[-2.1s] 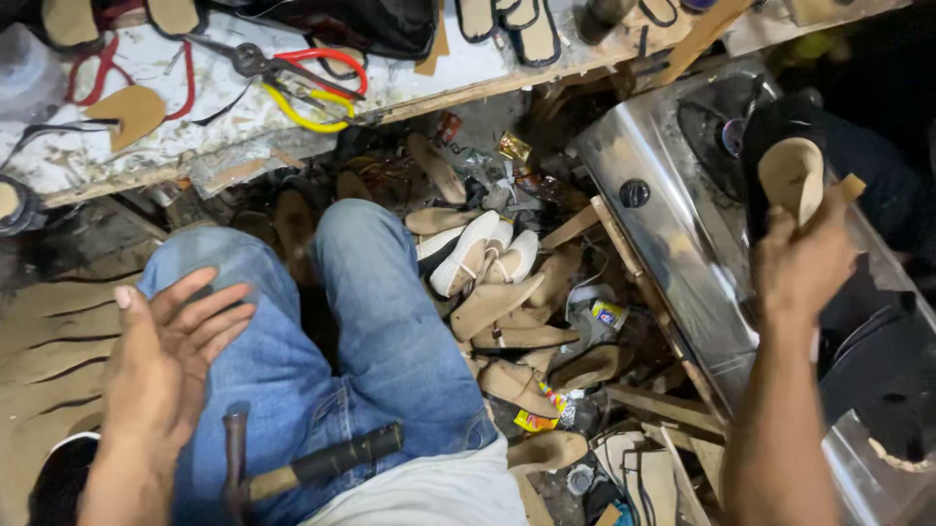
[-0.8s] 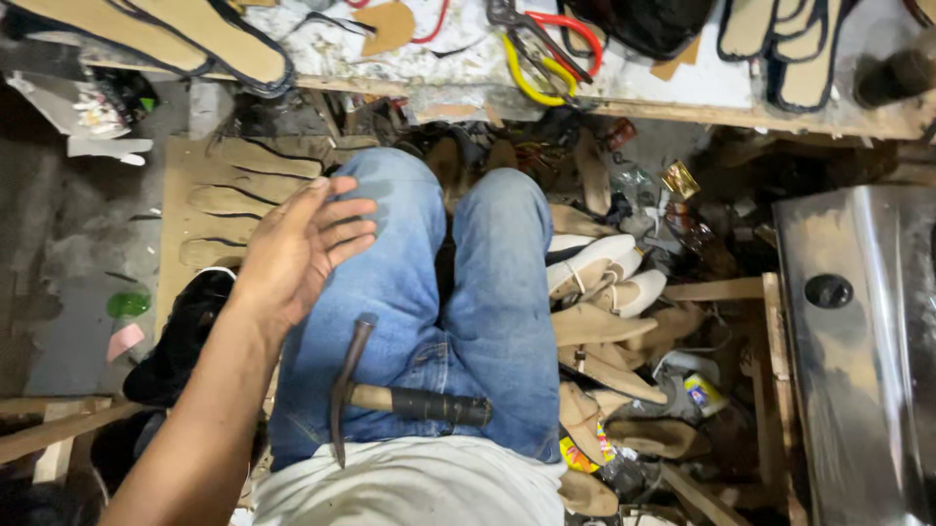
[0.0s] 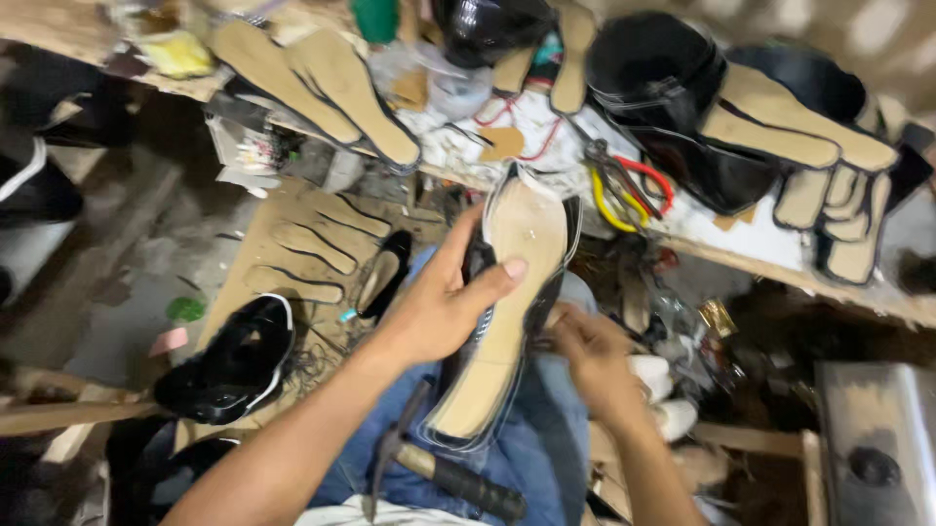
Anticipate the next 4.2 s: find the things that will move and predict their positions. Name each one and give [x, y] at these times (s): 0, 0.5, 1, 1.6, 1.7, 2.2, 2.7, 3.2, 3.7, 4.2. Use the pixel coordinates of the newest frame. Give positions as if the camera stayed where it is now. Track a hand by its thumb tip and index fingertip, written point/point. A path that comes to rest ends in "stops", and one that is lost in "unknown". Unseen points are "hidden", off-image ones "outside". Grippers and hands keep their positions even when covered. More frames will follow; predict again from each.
black shoe on a wooden last: [505, 300] [430, 328] [444, 333] [445, 342] [442, 342] [435, 337] [428, 334] [428, 338] [428, 334] [429, 347]
metal pincers: [607, 168] [610, 161] [600, 216] [530, 221] [525, 217] [525, 247] [482, 283] [485, 284] [484, 286] [500, 277]
left hand: [520, 266]/[506, 200] [468, 277]/[453, 238] [474, 266]/[457, 244] [483, 272]/[469, 243] [479, 273]/[467, 246] [448, 269]/[460, 254] [453, 269]/[453, 247] [462, 271]/[464, 256] [461, 265]/[478, 266] [470, 283]/[463, 260]
right hand: [570, 325]/[560, 304] [611, 190]/[630, 165] [611, 231]/[592, 217] [504, 244]/[517, 255] [505, 239]/[519, 250] [517, 274]/[534, 250] [530, 315]/[513, 278] [512, 318]/[509, 297] [496, 319]/[502, 314] [503, 308]/[519, 309]

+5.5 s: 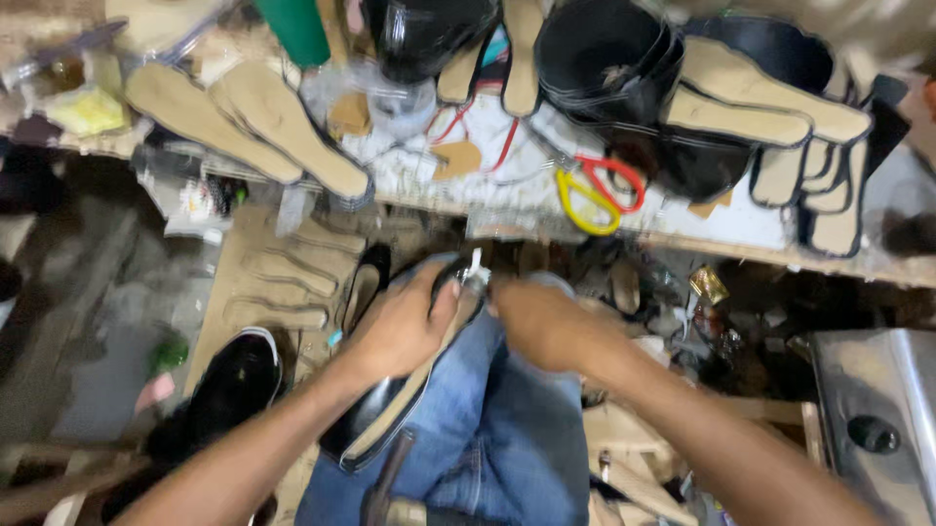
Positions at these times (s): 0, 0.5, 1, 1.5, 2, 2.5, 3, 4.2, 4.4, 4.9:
black shoe on a wooden last: [409, 373] [458, 295] [485, 292] [496, 285] [494, 281] [471, 295] [489, 291] [490, 290] [478, 297] [489, 285]
metal pincers: [483, 288] [485, 237] [575, 196] [537, 196] [558, 260] [534, 238] [545, 243] [527, 240] [519, 231] [516, 248]
left hand: [452, 291]/[449, 267] [438, 225]/[463, 223] [472, 235]/[472, 180] [509, 241]/[498, 190] [483, 221]/[508, 195] [498, 215]/[513, 195] [509, 237]/[512, 200] [492, 248]/[492, 194] [480, 241]/[486, 193] [482, 242]/[494, 200]
right hand: [507, 316]/[505, 295] [521, 269]/[514, 243] [553, 235]/[575, 200] [532, 233]/[556, 219] [567, 278]/[576, 251] [565, 269]/[559, 246] [588, 283]/[573, 237] [576, 289]/[562, 251] [569, 276]/[567, 252] [573, 277]/[567, 242]

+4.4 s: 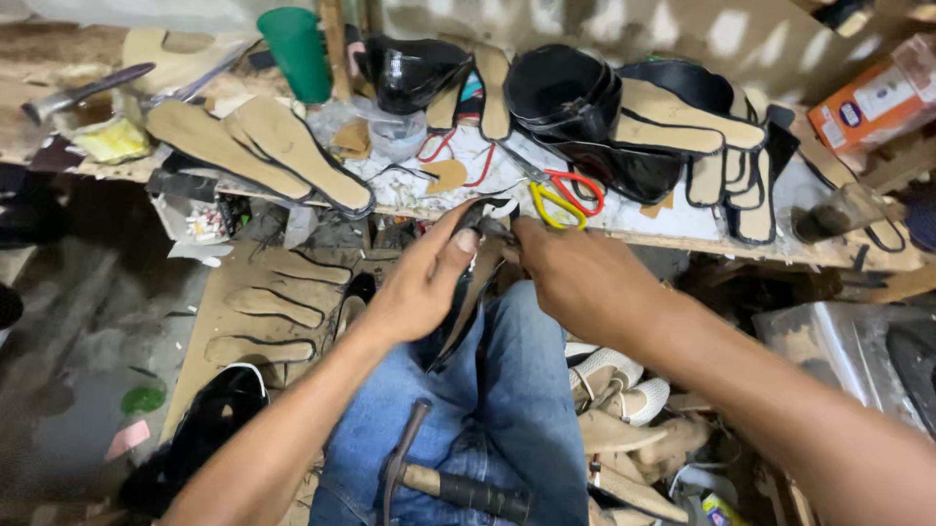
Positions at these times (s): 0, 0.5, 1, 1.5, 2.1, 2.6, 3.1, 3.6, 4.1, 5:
black shoe on a wooden last: [468, 292] [478, 279] [461, 297] [498, 271] [446, 312] [469, 286] [502, 321] [444, 325] [487, 380] [442, 371]
metal pincers: [500, 234] [499, 248] [497, 263] [526, 265] [487, 285] [494, 313] [520, 350] [481, 362] [564, 398] [486, 380]
left hand: [469, 241]/[470, 205] [471, 241]/[478, 209] [474, 236]/[493, 216] [501, 268]/[505, 223] [478, 247]/[492, 240] [465, 280]/[474, 252] [503, 339]/[511, 288] [445, 326]/[458, 286] [515, 396]/[502, 345] [447, 389]/[456, 332]
right hand: [545, 268]/[541, 250] [548, 264]/[541, 236] [531, 294]/[529, 278] [542, 295]/[553, 298] [522, 324]/[526, 307] [486, 344]/[497, 355] [513, 381]/[527, 380] [501, 386]/[504, 356] [522, 394]/[513, 381] [481, 418]/[486, 398]

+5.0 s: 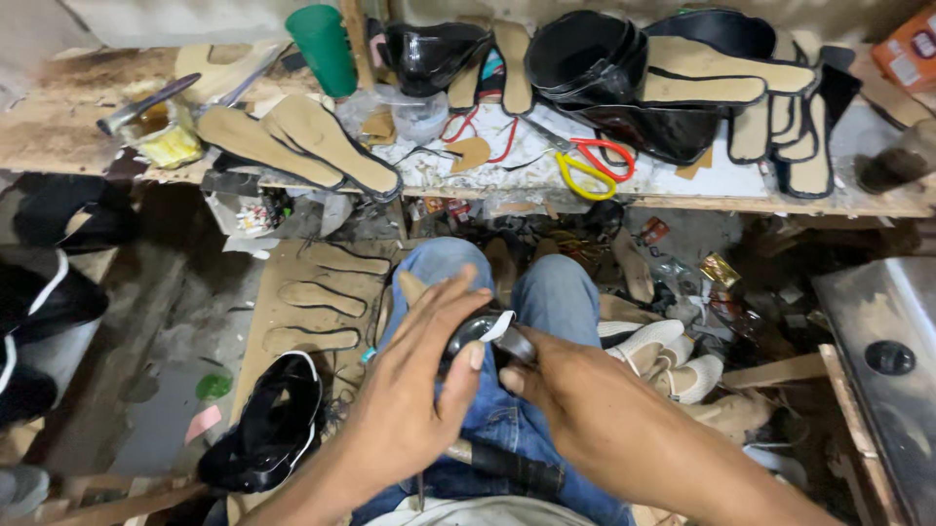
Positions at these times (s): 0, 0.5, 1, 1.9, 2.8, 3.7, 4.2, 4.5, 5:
black shoe on a wooden last: [468, 333] [493, 328] [446, 315] [438, 303] [420, 298] [443, 315] [457, 282] [451, 287] [464, 280]
metal pincers: [515, 345] [537, 343] [494, 325] [480, 313] [460, 310] [474, 377] [441, 330] [448, 334] [446, 341]
left hand: [474, 351]/[480, 295] [503, 348]/[506, 289] [463, 319]/[474, 280] [445, 321]/[445, 271] [431, 308]/[439, 278] [436, 380]/[439, 317] [415, 326]/[426, 293] [430, 334]/[427, 294] [422, 330]/[427, 304]
right hand: [510, 381]/[516, 363] [553, 383]/[569, 361] [542, 350]/[527, 309] [514, 356]/[503, 325] [478, 336]/[471, 306] [484, 404]/[488, 364] [462, 351]/[458, 323] [494, 365]/[482, 335] [462, 354]/[462, 335]

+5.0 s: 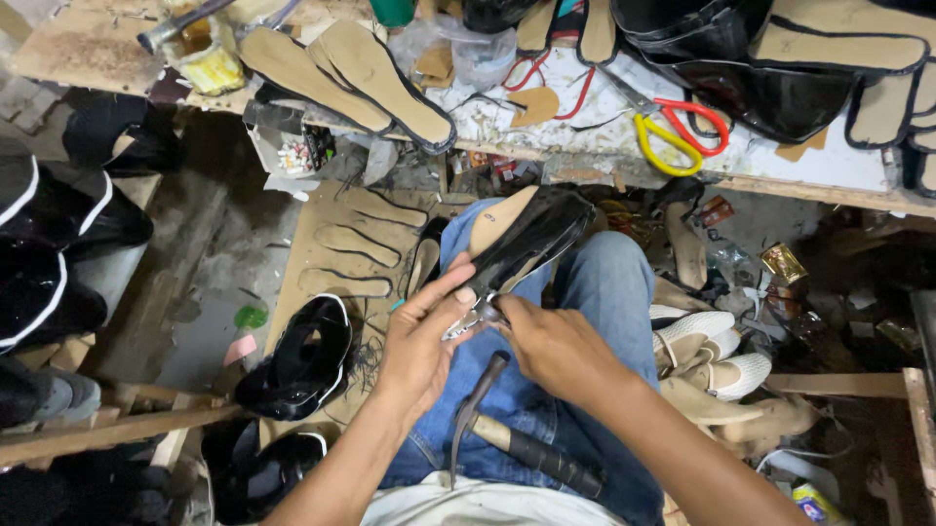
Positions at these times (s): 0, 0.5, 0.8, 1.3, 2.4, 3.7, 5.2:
black shoe on a wooden last: [515, 248] [525, 250] [518, 252] [520, 254] [515, 262] [591, 288] [600, 314]
metal pincers: [493, 316] [497, 317] [506, 322] [499, 315] [644, 130] [644, 100] [644, 100]
hammer with black grip: [512, 441] [512, 441] [512, 441] [512, 441] [512, 441] [512, 441] [669, 327]
left hand: [465, 298]/[472, 269] [474, 308]/[474, 272] [485, 317]/[480, 277] [479, 305]/[475, 265] [496, 299]/[470, 247] [572, 169]/[621, 168] [573, 177]/[647, 210]
right hand: [504, 327]/[505, 307] [510, 336]/[512, 317] [531, 345]/[528, 325] [519, 338]/[518, 326] [644, 160]/[663, 129] [638, 260]/[628, 241] [658, 306]/[646, 295]

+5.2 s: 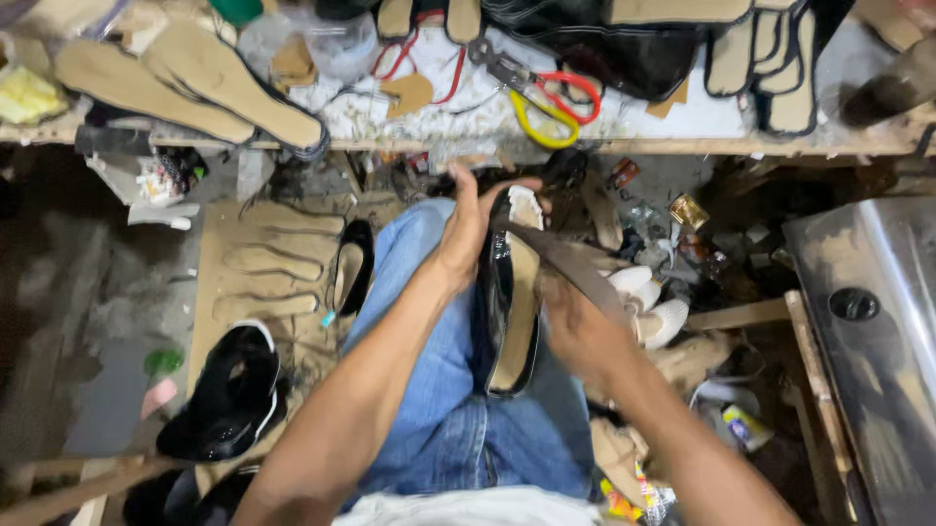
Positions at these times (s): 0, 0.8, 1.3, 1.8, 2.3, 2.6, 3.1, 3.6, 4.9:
black shoe on a wooden last: [510, 295] [510, 301] [509, 297] [501, 296] [416, 231] [374, 223] [383, 215] [392, 221] [436, 324]
hammer with black grip: [563, 300] [589, 273] [578, 216] [571, 245] [519, 292] [487, 290] [549, 297] [561, 281] [377, 402]
left hand: [457, 163]/[539, 185] [467, 182]/[520, 202] [485, 177]/[509, 189] [492, 179]/[497, 196] [340, 160]/[361, 140] [289, 168]/[306, 145] [334, 161]/[342, 135] [353, 171]/[351, 141] [576, 348]/[544, 371]
right hand: [559, 279]/[549, 270] [573, 245]/[562, 241] [564, 191]/[569, 214] [573, 231]/[557, 272] [569, 302]/[517, 307] [498, 297]/[469, 313] [582, 270]/[523, 281] [605, 252]/[546, 258] [581, 354]/[496, 336]

